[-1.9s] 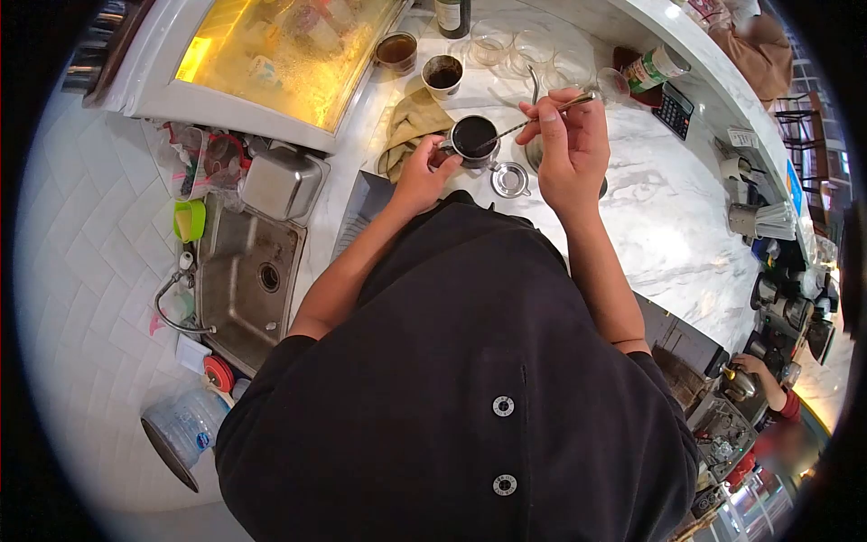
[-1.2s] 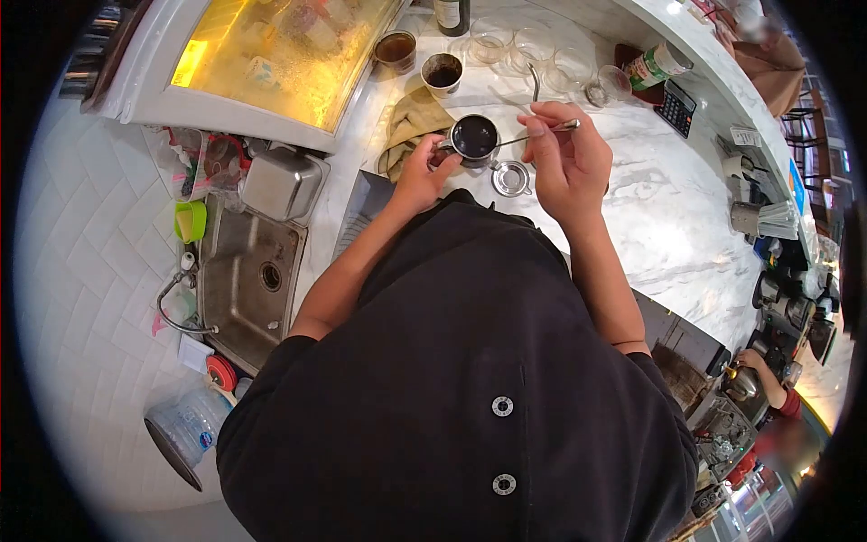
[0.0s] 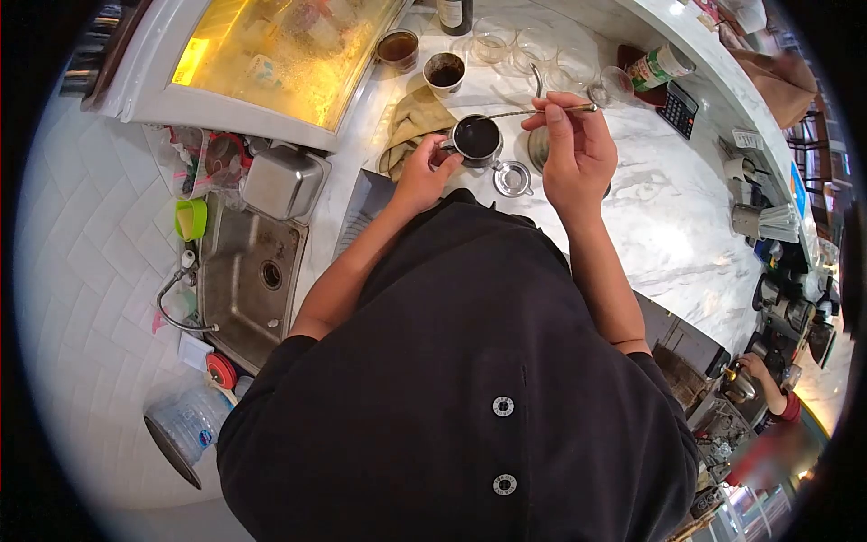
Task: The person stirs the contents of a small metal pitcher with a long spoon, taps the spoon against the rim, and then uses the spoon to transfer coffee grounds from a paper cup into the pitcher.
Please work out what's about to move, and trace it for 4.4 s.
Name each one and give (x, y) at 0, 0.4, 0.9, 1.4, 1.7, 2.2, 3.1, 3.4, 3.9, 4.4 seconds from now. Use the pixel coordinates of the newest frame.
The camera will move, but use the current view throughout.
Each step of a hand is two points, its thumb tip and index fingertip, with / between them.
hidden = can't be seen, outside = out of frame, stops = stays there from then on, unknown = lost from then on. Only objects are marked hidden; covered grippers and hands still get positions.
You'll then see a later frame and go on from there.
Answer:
long metal bar spoon: (534, 111) (530, 139) (538, 116) (532, 138) (525, 124) (531, 134) (536, 120) (540, 127) (532, 140) (538, 124)
right hand: (551, 109)/(545, 100) (531, 132)/(531, 119) (555, 113)/(551, 104) (530, 128)/(533, 115) (532, 119)/(529, 109) (537, 128)/(540, 118) (551, 114)/(554, 106) (548, 121)/(555, 113) (532, 129)/(537, 119) (550, 115)/(559, 114)

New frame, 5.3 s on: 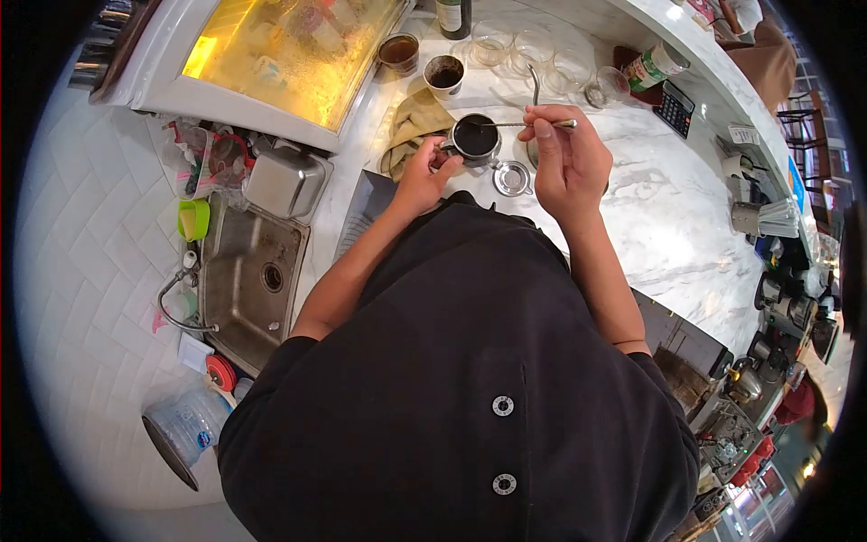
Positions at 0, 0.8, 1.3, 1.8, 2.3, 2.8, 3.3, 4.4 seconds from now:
long metal bar spoon: (523, 125) (526, 124) (547, 126) (558, 163) (558, 169) stops
right hand: (536, 122)/(535, 114) (534, 116)/(537, 111) (568, 118)/(569, 115) (607, 180)/(603, 171) (622, 197)/(617, 185) (625, 195)/(621, 186) (629, 207)/(624, 199) (609, 190)/(607, 185)

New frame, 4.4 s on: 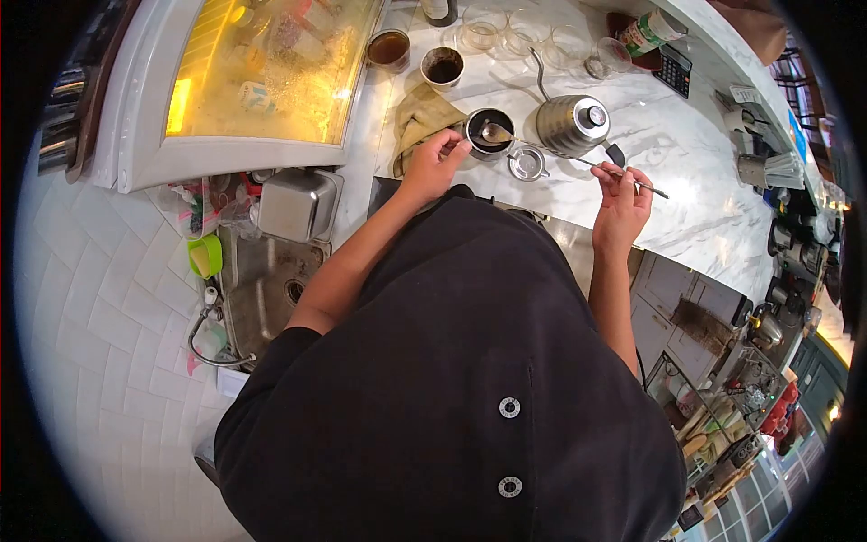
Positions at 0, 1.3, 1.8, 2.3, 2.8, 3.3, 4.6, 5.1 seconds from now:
long metal bar spoon: (577, 159) (566, 170) (567, 171) (565, 172) (565, 173) (565, 173) (585, 193) (584, 204)
left hand: (466, 146)/(465, 146) (467, 148)/(459, 132) (460, 160)/(452, 138) (451, 164)/(446, 145) (447, 167)/(443, 149) (447, 170)/(442, 152) (459, 185)/(455, 172) (461, 202)/(459, 191)
right hand: (630, 174)/(627, 169) (617, 196)/(619, 191) (616, 201)/(617, 198) (613, 200)/(613, 195) (614, 206)/(613, 201) (611, 207)/(611, 201) (631, 237)/(631, 230) (616, 234)/(617, 230)

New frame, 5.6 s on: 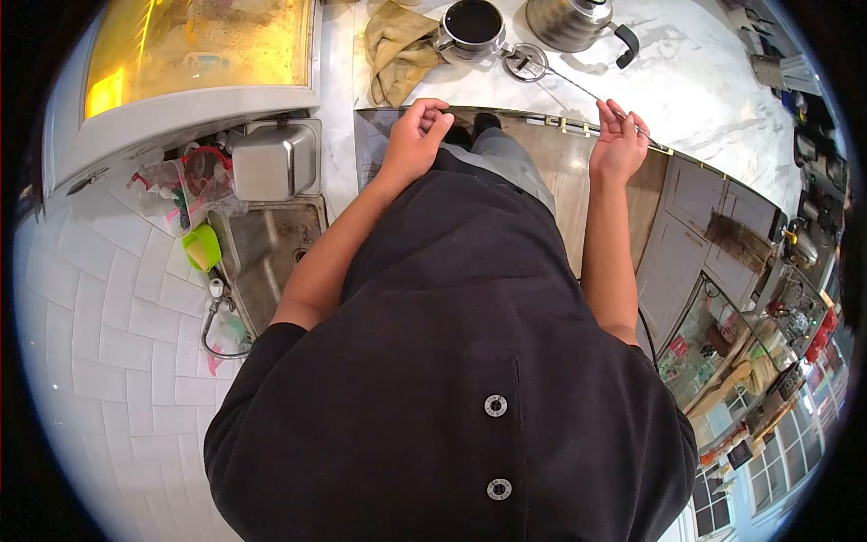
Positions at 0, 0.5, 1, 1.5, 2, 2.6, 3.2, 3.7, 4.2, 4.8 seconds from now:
long metal bar spoon: (593, 96) (595, 105) (644, 103) (572, 38) (560, 26) (543, 55) (539, 70) (538, 61) (535, 69) (535, 74)
left hand: (450, 119)/(445, 110) (453, 119)/(450, 111) (454, 105)/(448, 95) (442, 54)/(431, 43) (445, 42)/(443, 57) (445, 42)/(451, 66) stops
right hand: (631, 118)/(630, 115) (638, 131)/(638, 129) (691, 143)/(696, 133) (604, 53)/(605, 38) (551, 28)/(543, 15) (533, 59)/(528, 45) (528, 73)/(520, 58) (530, 66)/(520, 50) (521, 68)/(513, 55) (524, 76)/(515, 61)

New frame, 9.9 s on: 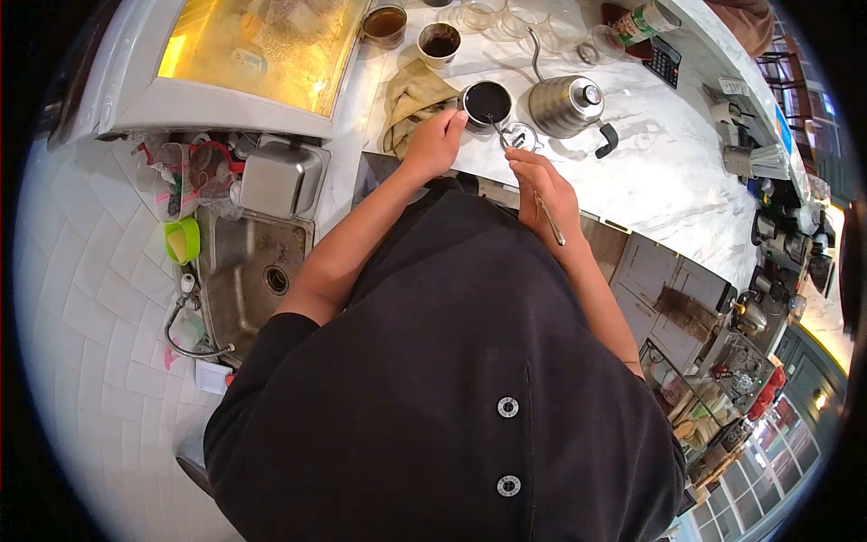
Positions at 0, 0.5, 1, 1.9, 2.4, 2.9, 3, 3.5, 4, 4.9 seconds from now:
long metal bar spoon: (527, 176) (532, 173) (530, 158) (513, 172) (510, 173) (509, 177) (509, 176) (514, 175) stops
right hand: (518, 176)/(515, 164) (519, 170)/(517, 159) (523, 155)/(517, 141) (507, 167)/(498, 157) (507, 174)/(495, 161) (503, 172)/(494, 163) (503, 173)/(496, 163) (507, 171)/(499, 163) stops

